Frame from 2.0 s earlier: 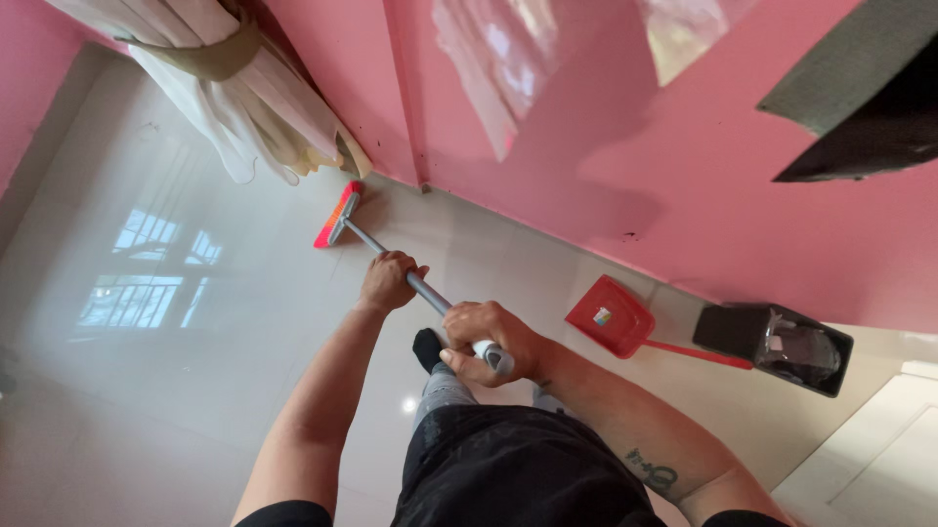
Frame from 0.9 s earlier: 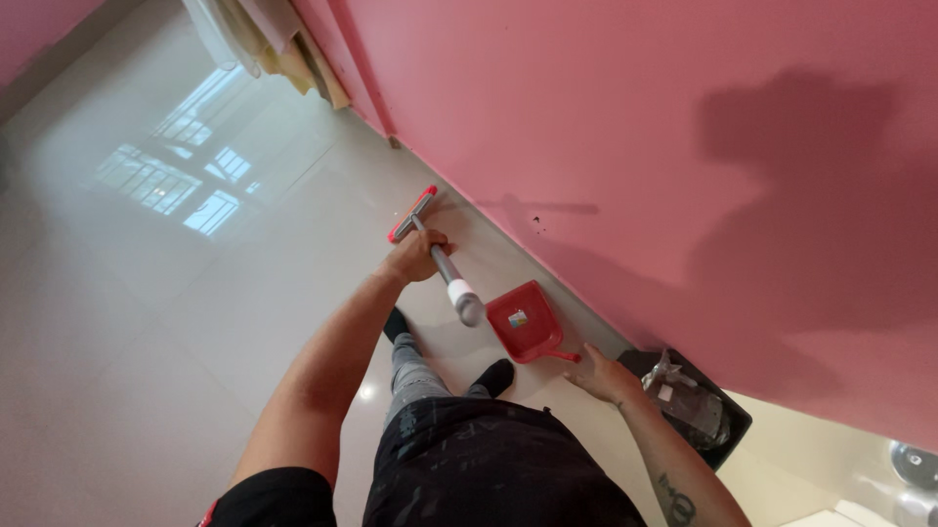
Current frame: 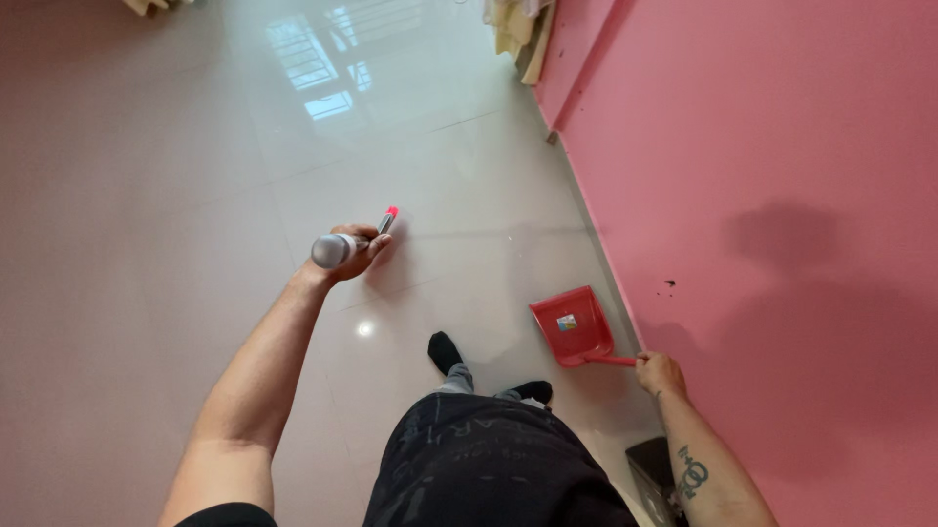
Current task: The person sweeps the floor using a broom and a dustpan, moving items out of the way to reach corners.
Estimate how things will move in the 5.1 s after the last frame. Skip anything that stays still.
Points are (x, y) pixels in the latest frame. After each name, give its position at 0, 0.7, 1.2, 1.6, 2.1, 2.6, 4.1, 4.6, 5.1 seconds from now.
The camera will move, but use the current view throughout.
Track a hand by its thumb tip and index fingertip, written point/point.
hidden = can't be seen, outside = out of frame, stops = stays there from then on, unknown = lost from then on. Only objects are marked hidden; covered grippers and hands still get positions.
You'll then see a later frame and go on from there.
broom with gray handle and pink-orange bristles: (362, 243) (315, 285) (363, 286) (292, 309) (349, 323) (436, 261) (414, 254) (307, 381) (370, 292)
red long-handled dustpan: (573, 326) (551, 276) stops
left hand: (387, 239)/(377, 250) (331, 274)/(333, 282) (377, 286)/(377, 283) (341, 288)/(342, 296) (387, 316)/(393, 313) (489, 243)/(500, 236) (459, 238)/(474, 227) (355, 359)/(356, 357) (423, 276)/(418, 256)
right hand: (635, 354)/(637, 349) (618, 286)/(616, 282) (575, 271)/(589, 231) (358, 315)/(343, 276) (400, 325)/(423, 317) (530, 235)/(569, 239) (487, 211)/(507, 228) (361, 364)/(379, 365) (403, 297)/(429, 294)

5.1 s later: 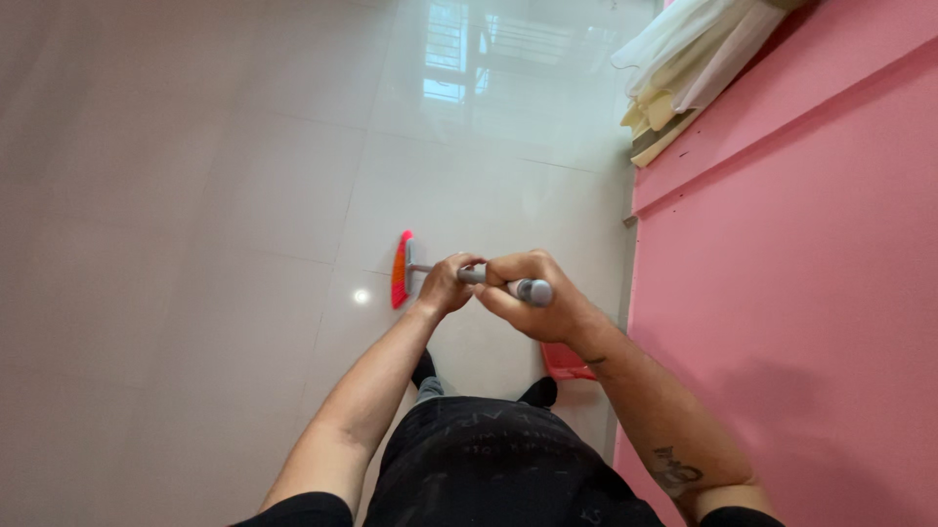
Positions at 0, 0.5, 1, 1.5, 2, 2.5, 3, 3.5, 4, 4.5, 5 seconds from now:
broom with gray handle and pink-orange bristles: (437, 271) (461, 265) (308, 375) (423, 296) (384, 261) (200, 282) (332, 258) (414, 249) (234, 220) (262, 213) (340, 193)
left hand: (478, 279)/(483, 260) (503, 271)/(525, 251) (354, 359)/(355, 344) (461, 297)/(477, 273) (443, 252)/(459, 236) (275, 284)/(277, 290) (400, 266)/(400, 272) (479, 255)/(476, 260) (316, 234)/(308, 246) (327, 241)/(336, 236) (431, 215)/(413, 235)
right hand: (482, 293)/(505, 303) (577, 280)/(592, 305) (385, 363)/(394, 369) (500, 298)/(518, 308) (514, 247)/(526, 270) (265, 311)/(282, 319) (384, 285)/(402, 291) (493, 267)/(516, 282) (304, 243)/(316, 256) (298, 225)/(320, 236) (380, 169)/(406, 204)

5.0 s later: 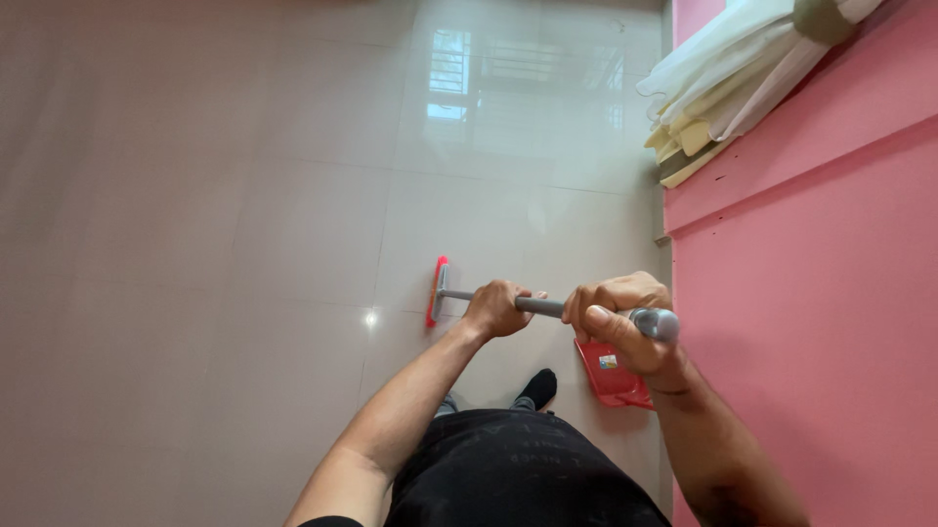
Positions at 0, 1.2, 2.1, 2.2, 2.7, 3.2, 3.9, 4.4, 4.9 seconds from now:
broom with gray handle and pink-orange bristles: (478, 297) (569, 282) (418, 265) (465, 263) (620, 265) (481, 355) (651, 257) (549, 232) (534, 164)
left hand: (541, 295)/(521, 315) (618, 293)/(605, 305) (451, 282)/(449, 274) (499, 277)/(501, 271) (653, 266)/(651, 266) (500, 341)/(499, 342) (664, 251)/(663, 254) (565, 236)/(570, 240) (540, 209)/(543, 210)
right hand: (590, 312)/(608, 339) (688, 336)/(711, 355) (488, 309)/(507, 317) (549, 298)/(571, 307) (792, 290)/(813, 314) (580, 335)/(597, 341) (767, 242)/(804, 240) (701, 190)/(714, 211) (605, 187)/(613, 202)

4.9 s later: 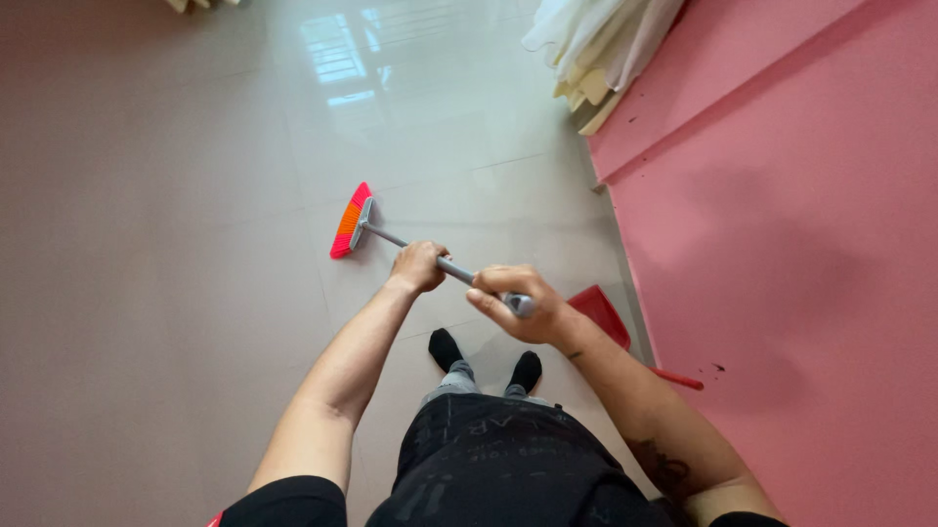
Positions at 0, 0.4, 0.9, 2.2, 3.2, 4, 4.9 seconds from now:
broom with gray handle and pink-orange bristles: (409, 246) (516, 263) (427, 237) (625, 308) (678, 299) (728, 305) (686, 343)
left hand: (444, 263)/(448, 261) (568, 286)/(565, 291) (469, 252)/(457, 259) (612, 308)/(606, 303) (665, 309)/(644, 307) (724, 308)/(696, 311) (677, 321)/(658, 329)
right hand: (471, 295)/(486, 304) (618, 306)/(621, 334) (511, 301)/(513, 316) (741, 391)/(755, 399) (800, 397)/(806, 410) (895, 404)/(883, 418) (882, 437)/(899, 454)

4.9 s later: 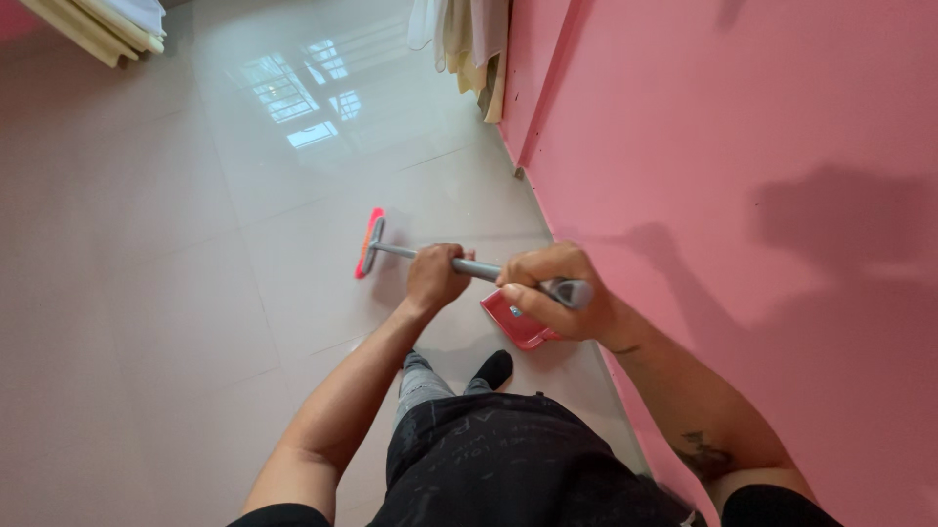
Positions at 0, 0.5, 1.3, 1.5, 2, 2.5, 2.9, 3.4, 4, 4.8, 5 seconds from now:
broom with gray handle and pink-orange bristles: (419, 255) (457, 275) (496, 244) (511, 260) (408, 196) (414, 213) (324, 142) (390, 191) (459, 196) (510, 228) (484, 200)
left hand: (472, 252)/(462, 264) (503, 278)/(491, 281) (533, 271)/(525, 266) (549, 276)/(549, 273) (466, 223)/(450, 227) (483, 243)/(483, 243) (417, 177)/(402, 188) (457, 223)/(457, 223) (501, 231)/(494, 232) (555, 261)/(535, 259) (520, 238)/(502, 239)
right hand: (514, 289)/(538, 305) (508, 306)/(547, 312) (536, 278)/(544, 296) (544, 267)/(573, 291) (440, 245)/(449, 258) (405, 196)/(436, 221) (376, 144)/(378, 175) (420, 200)/(427, 210) (522, 249)/(523, 267) (612, 281)/(628, 307) (539, 273)/(551, 290)

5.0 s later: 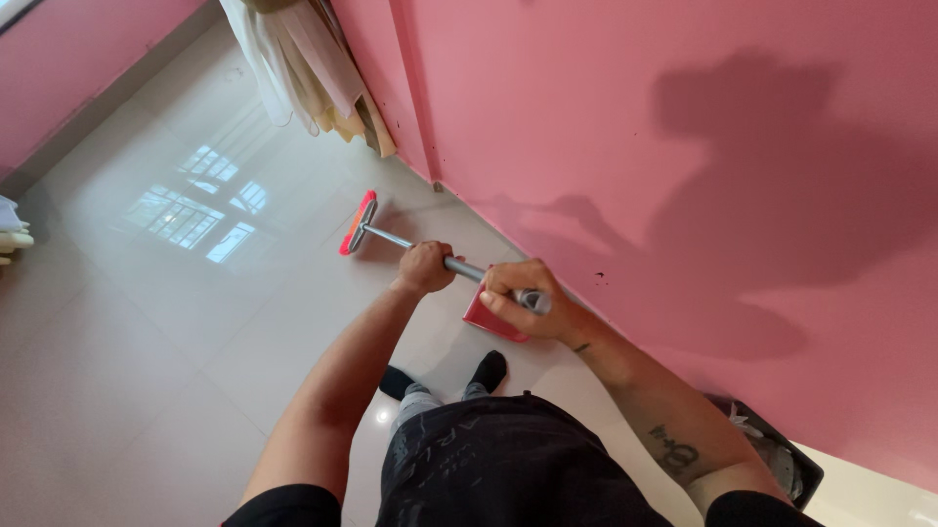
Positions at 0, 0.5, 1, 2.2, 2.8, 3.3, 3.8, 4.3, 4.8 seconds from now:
broom with gray handle and pink-orange bristles: (412, 246) (472, 273) (369, 250) (329, 290) (168, 348) (5, 365) outside outside outside
red long-handled dustpan: (495, 315) (495, 315) (495, 315) (495, 315) (502, 301) (469, 285) (386, 233) (322, 194) (280, 148)
left hand: (464, 257)/(449, 265) (520, 284)/(514, 280) (434, 257)/(416, 267) (325, 270)/(331, 293) (115, 321)/(125, 347) outside outside outside outside
right hand: (488, 297)/(506, 306) (502, 278)/(536, 291) (436, 282)/(456, 293) (548, 309)/(564, 275) (539, 300)/(539, 297) (462, 261)/(470, 258) (363, 203)/(375, 207) (268, 134)/(279, 134) (211, 66)/(222, 71)

